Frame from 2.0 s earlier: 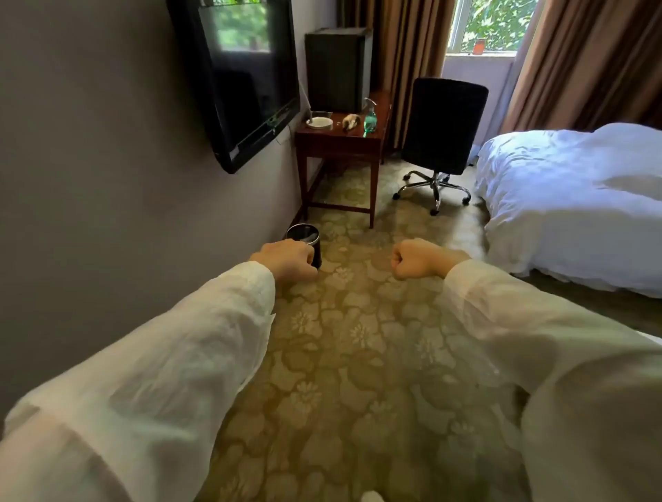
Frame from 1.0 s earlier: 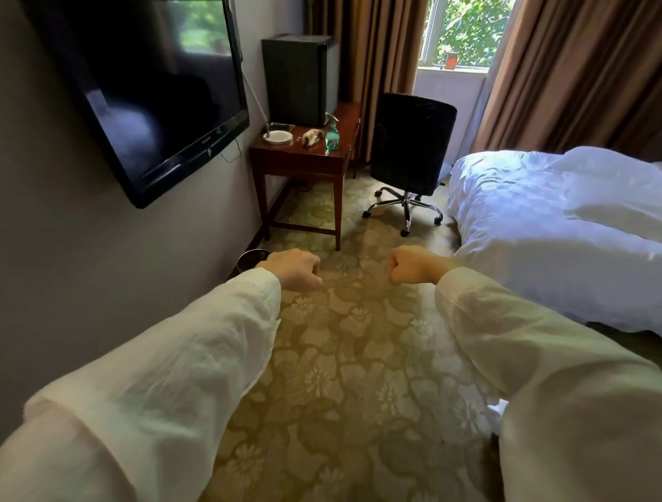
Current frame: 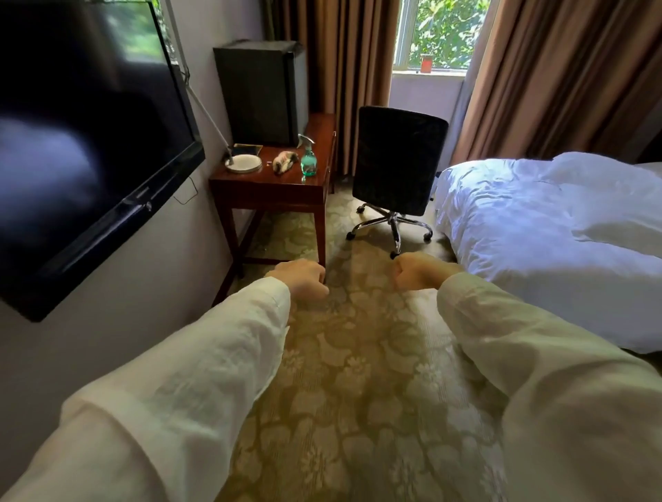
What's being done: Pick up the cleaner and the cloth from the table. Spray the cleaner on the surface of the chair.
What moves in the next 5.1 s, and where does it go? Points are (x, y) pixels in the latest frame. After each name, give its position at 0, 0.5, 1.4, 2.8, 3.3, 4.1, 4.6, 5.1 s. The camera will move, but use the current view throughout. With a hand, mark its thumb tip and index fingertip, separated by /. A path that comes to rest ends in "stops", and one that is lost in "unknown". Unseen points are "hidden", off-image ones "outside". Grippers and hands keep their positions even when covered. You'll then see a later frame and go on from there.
beige cloth with red print: (284, 161) (284, 161) (284, 161) (284, 161) (284, 161) (279, 162) (284, 162) (321, 146)
left hand: (324, 290)/(316, 290) (334, 245)/(330, 246) (357, 176)/(353, 175) (315, 149)/(311, 148) (316, 148)/(299, 148) (297, 152)/(284, 152) (299, 151)/(291, 151) (318, 148)/(311, 143)
right hand: (400, 281)/(400, 278) (387, 242)/(389, 241) (397, 173)/(391, 173) (342, 142)/(341, 143) (324, 139)/(322, 139) (286, 158)/(275, 156) (292, 160)/(287, 158) (327, 145)/(323, 143)

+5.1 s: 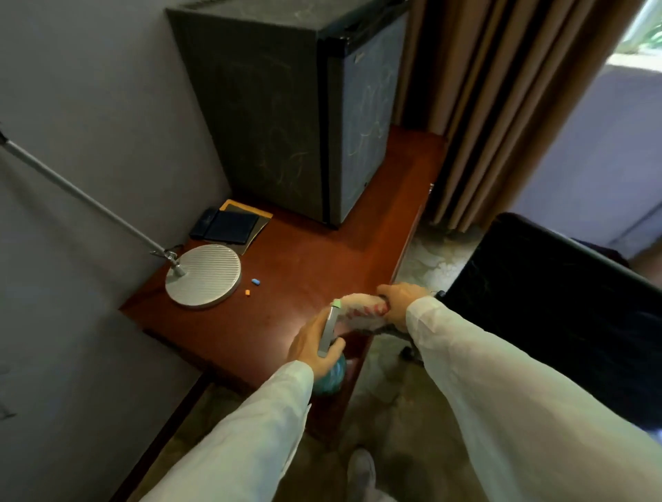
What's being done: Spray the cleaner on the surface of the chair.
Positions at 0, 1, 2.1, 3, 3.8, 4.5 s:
green spray bottle: (330, 367) outside outside outside outside outside
beige cloth with red print: (364, 311) outside outside outside outside outside
left hand: (344, 343)/(335, 310) outside/(532, 485) outside outside outside outside
right hand: (379, 315)/(375, 298) outside outside outside outside outside

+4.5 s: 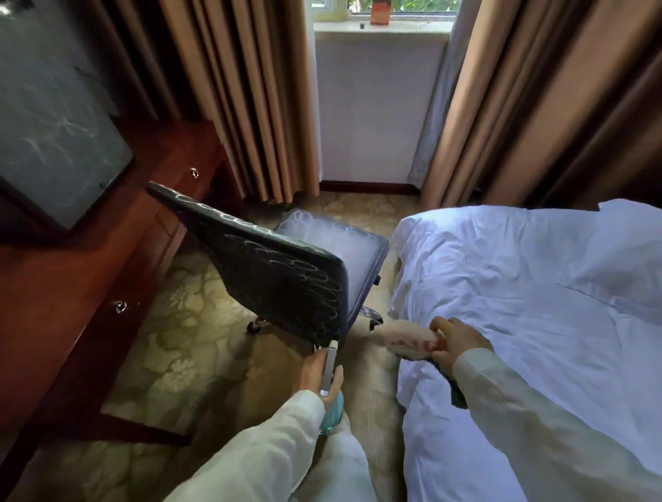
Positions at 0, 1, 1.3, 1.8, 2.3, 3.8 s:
green spray bottle: (332, 404) (390, 285) (390, 271) (399, 293) (394, 303) (390, 229)
beige cloth with red print: (410, 340) (417, 228) (407, 212) (398, 213) (403, 222) (350, 196)
left hand: (341, 368)/(328, 358) (386, 260)/(377, 263) (377, 250)/(368, 254) (379, 272)/(370, 274) (385, 287)/(379, 291) (369, 217)/(369, 229)
right hand: (431, 350)/(432, 331) (435, 228)/(431, 220) (422, 210)/(419, 204) (413, 209)/(407, 203) (416, 218)/(410, 212) (359, 188)/(349, 184)

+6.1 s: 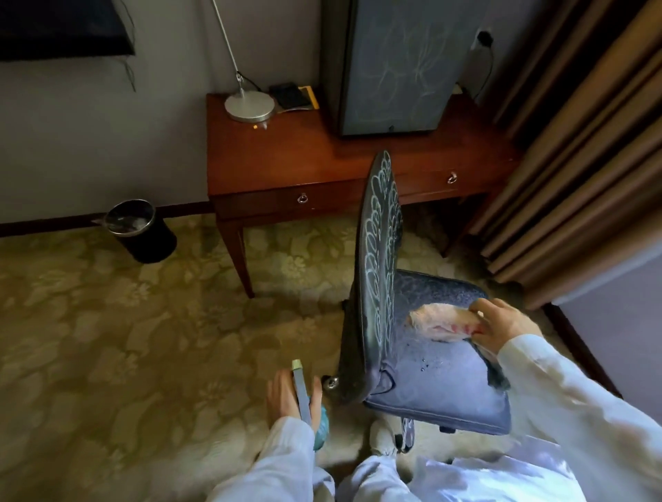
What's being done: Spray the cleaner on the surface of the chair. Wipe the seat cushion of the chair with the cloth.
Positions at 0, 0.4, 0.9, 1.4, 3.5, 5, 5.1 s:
green spray bottle: (316, 416) (278, 341) (271, 264) (263, 197) (270, 138) stops
beige cloth with red print: (450, 323) (449, 255) (424, 187) (388, 144) (301, 110) (359, 118) (396, 142)
left hand: (314, 377)/(293, 377) (282, 295)/(267, 294) (275, 222)/(260, 220) (267, 157)/(255, 157) (275, 122)/(265, 111) (341, 130)/(342, 101) (375, 155)/(378, 123)
right hand: (468, 334)/(469, 312) (470, 268)/(472, 245) (441, 188)/(445, 171) (403, 135)/(408, 116) (312, 108)/(313, 99) (378, 124)/(378, 99) (419, 151)/(418, 124)

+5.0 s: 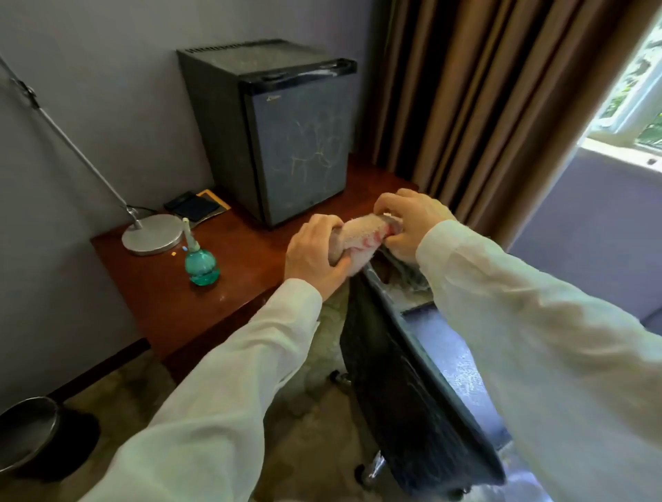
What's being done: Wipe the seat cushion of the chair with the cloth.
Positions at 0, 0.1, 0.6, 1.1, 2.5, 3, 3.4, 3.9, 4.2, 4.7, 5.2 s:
beige cloth with red print: (364, 238) (415, 250) (524, 312) (501, 314) (546, 312) (555, 311) (540, 311) (512, 323) (483, 357) (509, 405) (495, 412)
left hand: (351, 255)/(340, 229) (401, 268)/(391, 240) (514, 323)/(499, 298) (481, 323)/(480, 296) (540, 324)/(520, 300) (547, 329)/(529, 303) (535, 327)/(520, 308) (508, 331)/(496, 318) (477, 365)/(470, 351) (503, 413)/(498, 401) (489, 423)/(484, 410)
right hand: (386, 238)/(373, 216) (442, 251)/(426, 228) (553, 320)/(533, 292) (528, 316)/(509, 291) (559, 310)/(534, 293) (570, 308)/(543, 293) (549, 306)/(526, 295) (518, 315)/(499, 309) (491, 351)/(474, 345) (514, 399)/(500, 389) (501, 404)/(487, 397)

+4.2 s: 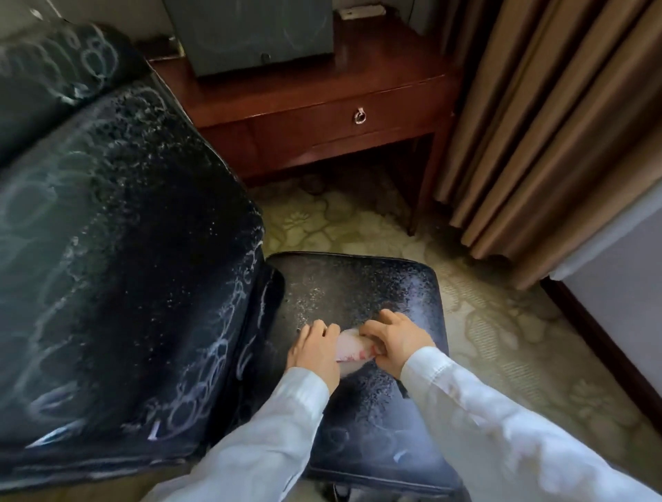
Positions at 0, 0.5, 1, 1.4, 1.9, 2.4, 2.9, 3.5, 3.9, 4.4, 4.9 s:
beige cloth with red print: (355, 349) (342, 438) (329, 434) (319, 416) (329, 403) (333, 404) (347, 398) (338, 349) (333, 281) (329, 265) (327, 338)
left hand: (331, 354)/(336, 328) (316, 442)/(322, 421) (301, 442)/(309, 421) (295, 416)/(306, 394) (310, 441)/(321, 406) (313, 434)/(322, 410) (327, 441)/(334, 418) (321, 353)/(331, 337) (318, 280)/(322, 271) (313, 268)/(319, 259) (307, 343)/(317, 324)
right hand: (376, 347)/(359, 325) (360, 436)/(345, 408) (352, 430)/(336, 409) (345, 453)/(330, 412) (355, 440)/(334, 407) (353, 430)/(334, 407) (367, 420)/(344, 400) (356, 361)/(342, 348) (346, 280)/(335, 269) (341, 266)/(331, 253) (343, 347)/(327, 329)

